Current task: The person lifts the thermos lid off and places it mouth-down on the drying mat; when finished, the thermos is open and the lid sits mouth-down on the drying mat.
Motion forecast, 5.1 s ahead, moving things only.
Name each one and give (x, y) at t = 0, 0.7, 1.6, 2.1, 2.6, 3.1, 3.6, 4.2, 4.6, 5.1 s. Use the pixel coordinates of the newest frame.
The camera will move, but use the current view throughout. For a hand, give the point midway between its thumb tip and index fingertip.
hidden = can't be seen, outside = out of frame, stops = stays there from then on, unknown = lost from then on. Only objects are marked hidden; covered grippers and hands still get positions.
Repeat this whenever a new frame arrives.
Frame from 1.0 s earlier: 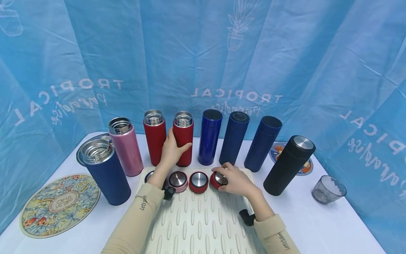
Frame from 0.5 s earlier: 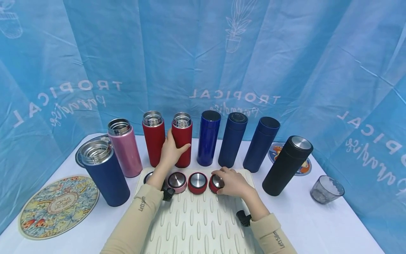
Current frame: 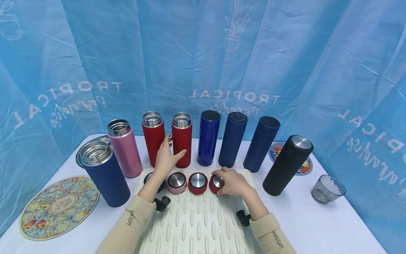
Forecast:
glossy blue thermos: (207, 140) (207, 140) (207, 140) (207, 140) (208, 140) (207, 139) (209, 138) (218, 148) (218, 158) (221, 167)
glossy blue lid with black top: (211, 118) (211, 118) (211, 118) (211, 118) (210, 118) (210, 118) (211, 117) (210, 129) (199, 146) (191, 160)
left hand: (173, 141) (158, 162) (155, 168) stops
right hand: (211, 184) (210, 183) (206, 159) (207, 143) (205, 135) (204, 135) (204, 134) (213, 146) (212, 157) (209, 165)

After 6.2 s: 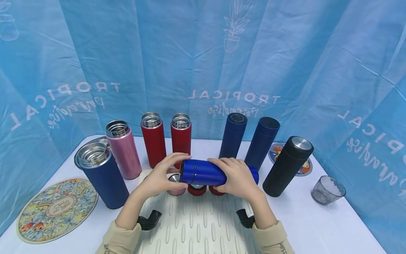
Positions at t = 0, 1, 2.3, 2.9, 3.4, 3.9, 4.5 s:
left hand: (185, 170) (184, 168) (184, 168) (182, 163) (184, 165) stops

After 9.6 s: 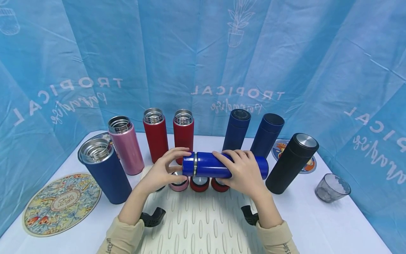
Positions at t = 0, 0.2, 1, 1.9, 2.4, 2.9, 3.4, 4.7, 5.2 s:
glossy blue thermos: (229, 166) (229, 165) (225, 156) (212, 137) (209, 139) (209, 138) (212, 139) stops
glossy blue lid with black top: (188, 164) (187, 163) (184, 162) (185, 163) (186, 164) (186, 164) (177, 172) (152, 204) (151, 204)
left hand: (186, 164) (184, 162) (181, 160) (182, 161) (183, 161) (183, 162) (174, 169) (155, 203) (155, 202)
right hand: (211, 167) (211, 166) (219, 155) (207, 135) (204, 134) (204, 133) (204, 134) (205, 134) (219, 134)

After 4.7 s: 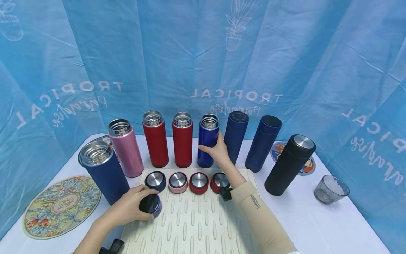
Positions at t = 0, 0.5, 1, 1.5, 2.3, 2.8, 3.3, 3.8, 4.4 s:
matte navy thermos: (233, 140) (233, 140) (233, 140) (233, 141) (236, 139) (232, 149) (227, 159) (228, 167) (228, 169)
matte navy lid with dark top: (239, 119) (239, 119) (239, 119) (238, 119) (243, 114) (222, 127) (203, 148) (195, 162) (192, 166)
left hand: (154, 205) (155, 204) (155, 204) (155, 204) (154, 205) (155, 205) (154, 204) (154, 205) (162, 181)
right hand: (204, 136) (218, 136) (235, 134) (230, 136) (231, 132) (224, 144) (217, 158) (213, 166) (211, 168)

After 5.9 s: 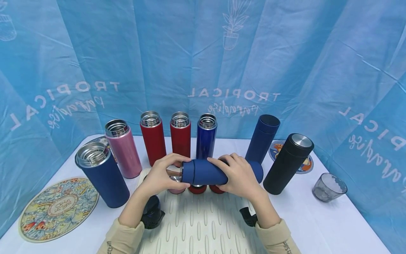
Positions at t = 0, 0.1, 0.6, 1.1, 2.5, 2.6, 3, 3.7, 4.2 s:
left hand: (186, 170) (186, 169) (185, 161) (186, 169) (185, 166) (185, 163) (187, 167) (185, 164) (184, 162)

